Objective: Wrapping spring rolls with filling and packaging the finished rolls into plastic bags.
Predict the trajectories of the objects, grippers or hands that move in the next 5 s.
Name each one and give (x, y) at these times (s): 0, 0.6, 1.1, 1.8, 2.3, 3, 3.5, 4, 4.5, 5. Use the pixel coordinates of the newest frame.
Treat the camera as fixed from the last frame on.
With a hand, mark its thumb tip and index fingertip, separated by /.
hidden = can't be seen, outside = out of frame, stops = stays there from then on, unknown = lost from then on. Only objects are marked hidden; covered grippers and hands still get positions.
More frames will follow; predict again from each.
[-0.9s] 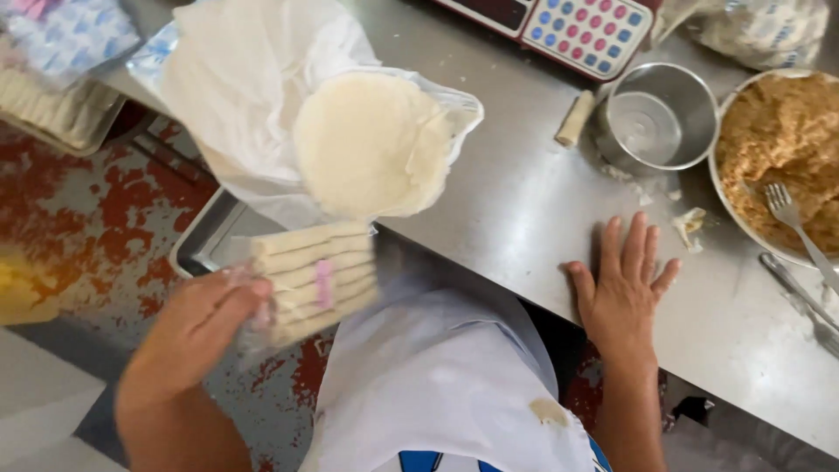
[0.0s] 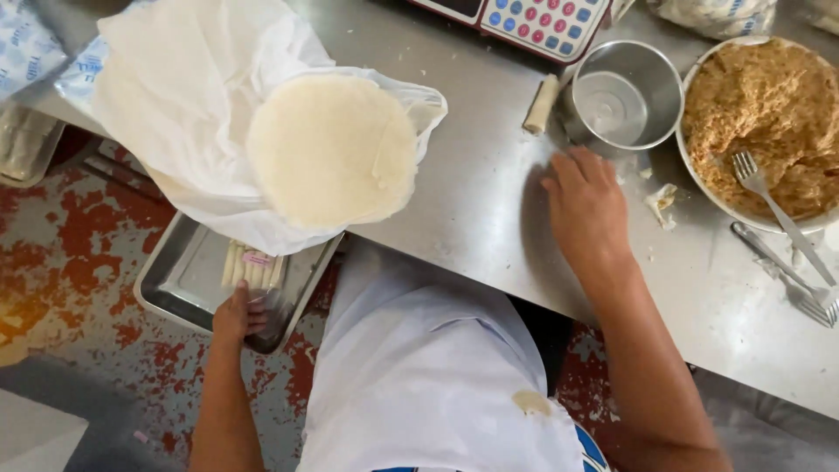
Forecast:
thin round spring roll wrapper: (332, 148) (332, 148) (351, 143) (497, 199) (536, 215) (541, 214) (526, 205) (535, 209) (527, 230) (535, 239)
torn wrapper scrap: hidden (413, 152) (532, 145) (511, 145) stops
left hand: (247, 283)/(256, 300) (304, 191)/(271, 179) (313, 182)/(301, 171) (455, 250)/(461, 200) (503, 274)/(492, 222) (490, 256)/(488, 249) (473, 244)/(471, 245) (471, 241)/(472, 244) (497, 228)/(500, 224) (467, 197)/(473, 196)
right hand: (546, 184)/(554, 159) (404, 177)/(401, 171) (439, 154)/(439, 143) (517, 187)/(523, 172) (504, 255)/(508, 222) (490, 267)/(504, 236) (520, 239)/(517, 221) (523, 232)/(520, 226) (513, 235)/(533, 197) (563, 225)/(559, 216)

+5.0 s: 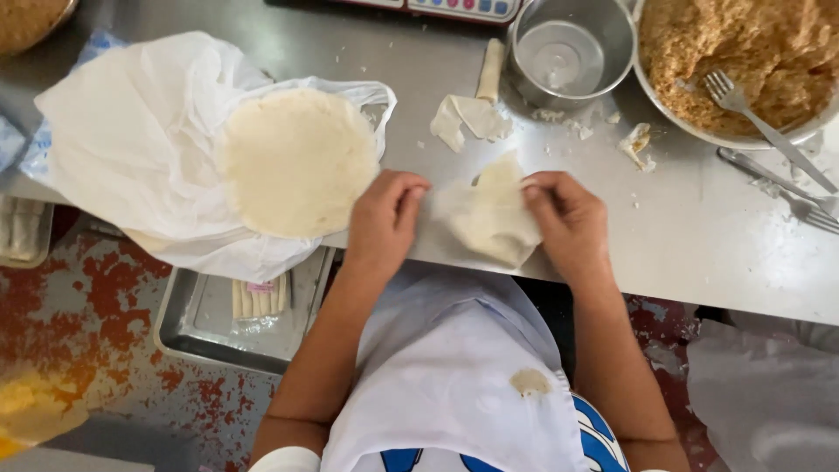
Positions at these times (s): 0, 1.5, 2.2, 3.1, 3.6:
thin round spring roll wrapper: (496, 214) (527, 227) (563, 218) (542, 189) (499, 218)
thin round spring roll wrapper: hidden (444, 208) (294, 164) stops
left hand: (420, 186)/(427, 183) (413, 173)/(403, 172) (433, 129)/(428, 100) (498, 181)/(516, 144) (450, 166)/(438, 158)
right hand: (530, 191)/(525, 182) (578, 181)/(584, 183) (534, 208)/(551, 190) (627, 115)/(580, 111) (535, 283)/(538, 237)

